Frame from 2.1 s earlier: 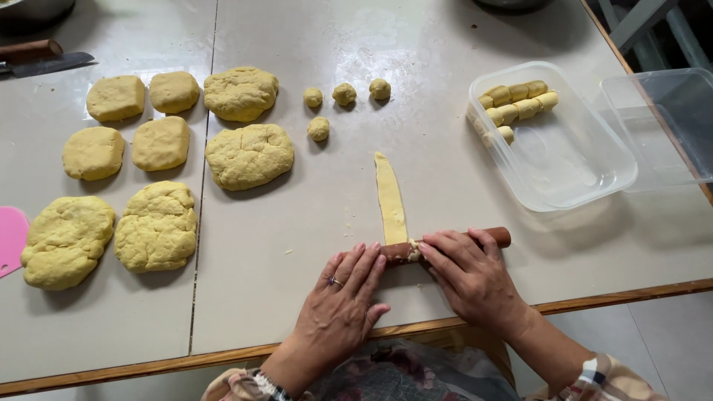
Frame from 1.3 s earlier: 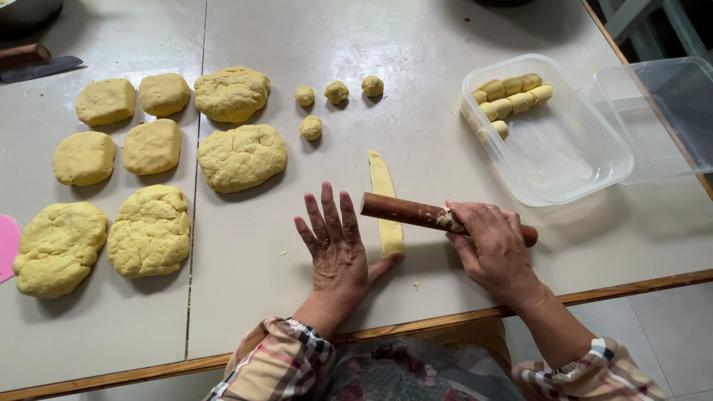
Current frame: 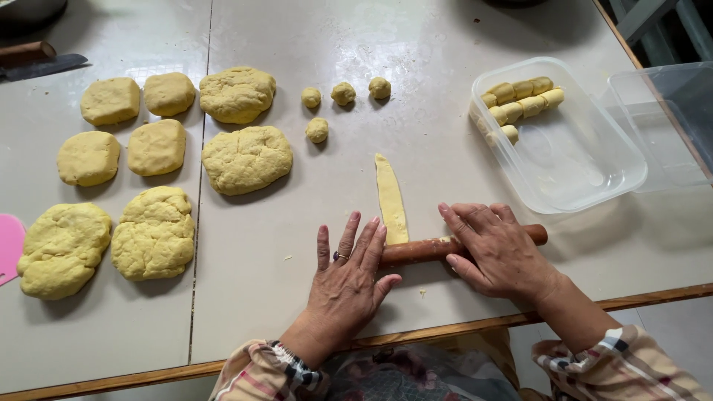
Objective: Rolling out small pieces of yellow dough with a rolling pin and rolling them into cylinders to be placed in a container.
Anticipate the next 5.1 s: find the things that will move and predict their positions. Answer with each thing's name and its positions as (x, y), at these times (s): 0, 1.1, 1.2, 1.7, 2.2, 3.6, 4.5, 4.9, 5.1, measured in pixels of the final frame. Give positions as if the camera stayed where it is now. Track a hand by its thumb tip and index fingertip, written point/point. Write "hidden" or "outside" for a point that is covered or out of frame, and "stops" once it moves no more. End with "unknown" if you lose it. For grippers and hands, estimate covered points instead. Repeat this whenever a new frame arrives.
wooden rolling pin: (457, 246) (400, 255) (400, 250) (397, 230) (447, 195) (444, 230) (440, 224) (443, 240) (446, 254)
left hand: (400, 278)/(382, 227) (415, 277)/(439, 242) (412, 276)/(438, 241) (411, 294)/(449, 262) (413, 236)/(406, 242) (384, 265)/(363, 215) (396, 247)/(367, 201) (400, 312)/(382, 244) (401, 343)/(383, 273)
right hand: (448, 257)/(441, 207) (434, 277)/(440, 261) (432, 275)/(442, 264) (433, 276)/(420, 221) (463, 244)/(456, 197) (466, 264)/(455, 228) (433, 217)/(431, 181) (445, 252)/(440, 215) (454, 281)/(444, 246)

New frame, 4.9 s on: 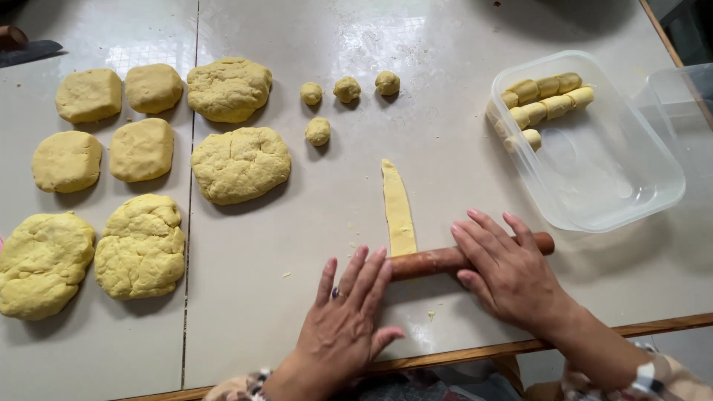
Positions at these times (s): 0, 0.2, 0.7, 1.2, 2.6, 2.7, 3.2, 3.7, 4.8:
wooden rolling pin: (457, 258) (460, 275) (463, 267) (443, 236) (422, 167) (420, 162) (426, 181) (442, 238) (449, 269)
left hand: (408, 334)/(390, 261) (409, 372)/(390, 294) (408, 362)/(390, 288) (414, 332)/(385, 254) (388, 143)/(348, 105) (380, 127)/(340, 89) (391, 187)/(372, 147) (399, 316)/(385, 254) (414, 312)/(390, 248)
right hand: (459, 271)/(455, 230) (468, 304)/(458, 266) (461, 298)/(457, 250) (443, 280)/(432, 235) (396, 129)/(403, 101) (395, 116)/(403, 86) (403, 156)/(403, 129) (433, 286)/(422, 239) (427, 290)/(424, 245)

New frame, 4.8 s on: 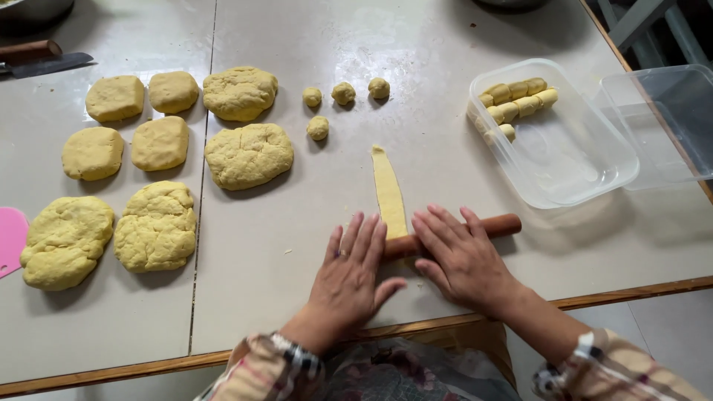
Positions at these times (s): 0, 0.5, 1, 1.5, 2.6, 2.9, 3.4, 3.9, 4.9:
wooden rolling pin: (435, 238) (421, 191) (409, 157) (406, 137) (410, 148) (407, 135) (424, 130) (450, 143) (450, 143)
left hand: (406, 283)/(383, 225) (392, 221)/(369, 177) (386, 177)/(362, 138) (383, 143)/(357, 110) (384, 139)/(380, 144) (384, 114)/(378, 110) (380, 165)/(369, 140) (380, 163)/(381, 157) (382, 168)/(377, 158)
right hand: (417, 263)/(413, 223) (399, 205)/(396, 168) (385, 157)/(387, 129) (382, 119)/(385, 108) (393, 161)/(396, 140) (392, 140)/(394, 129) (417, 120)/(424, 130) (413, 151)/(391, 125) (386, 169)/(388, 164)

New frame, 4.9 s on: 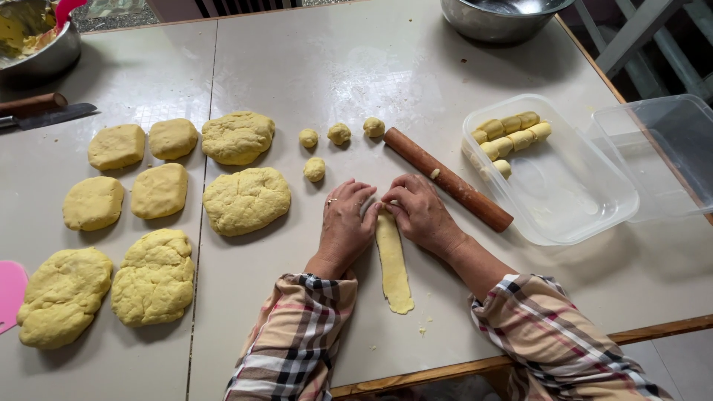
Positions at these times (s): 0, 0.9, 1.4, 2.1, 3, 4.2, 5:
yellow dough strip: (392, 258) (395, 265) (396, 271) (400, 278) (404, 304) (524, 154) (514, 159)
left hand: (381, 205)/(377, 194) (386, 226)/(383, 218) (391, 246)/(386, 236) (401, 292)/(388, 253) (407, 320)/(397, 276) (388, 326)/(351, 278) (367, 293)/(367, 264)
right hand: (386, 206)/(388, 201) (389, 232)/(387, 221) (392, 258)/(392, 234) (401, 279)/(396, 264) (410, 320)/(404, 295) (532, 161)/(525, 146) (531, 148)/(534, 149)

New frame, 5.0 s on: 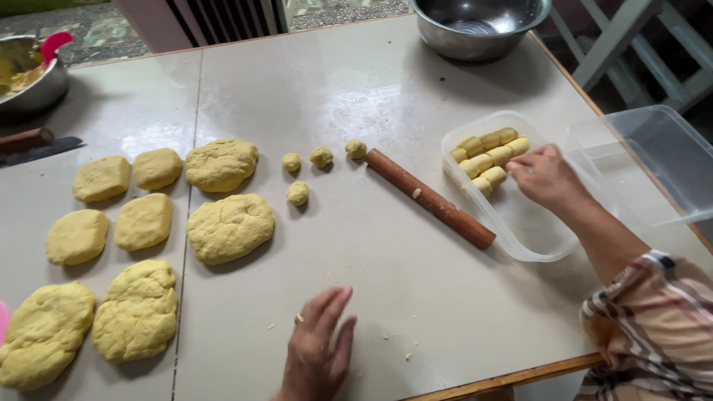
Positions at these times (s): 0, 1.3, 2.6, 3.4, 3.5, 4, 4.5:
wooden rolling pin: (430, 199) (399, 262) (431, 270) (396, 224) (396, 223) (407, 252) (396, 223)
left hand: (350, 319)/(347, 290) (410, 278)/(404, 269) (370, 282)/(355, 239) (346, 190)/(327, 173) (350, 190)/(333, 174) (377, 263)/(361, 232) (350, 196)/(329, 179)
right hand: (511, 163)/(514, 163) (416, 303)/(413, 244) (433, 280)/(403, 260) (365, 190)/(367, 168) (365, 189)/(367, 169) (387, 250)/(380, 221) (375, 219)/(371, 194)

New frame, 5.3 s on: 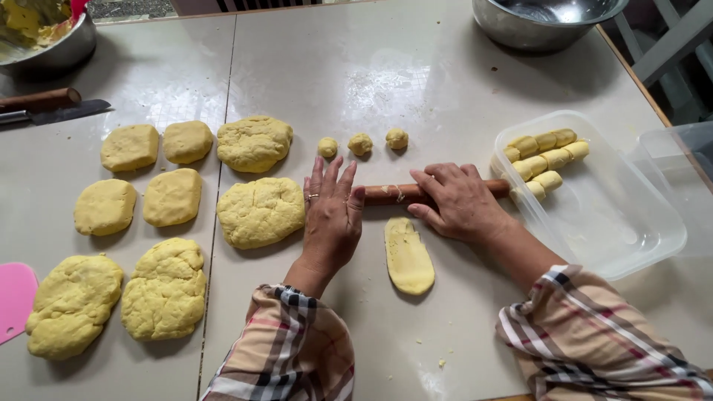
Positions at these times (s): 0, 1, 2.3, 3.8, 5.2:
wooden rolling pin: (423, 193) (454, 292) (448, 284) (450, 278) (427, 203)
left hand: (365, 190)/(354, 164) (422, 312)/(399, 258) (423, 311)/(393, 256) (433, 320)/(400, 260) (395, 183)/(363, 151)
right hand: (410, 205)/(413, 172) (438, 293)/(431, 261) (433, 289)/(425, 261) (440, 293)/(429, 257) (403, 200)/(401, 178)

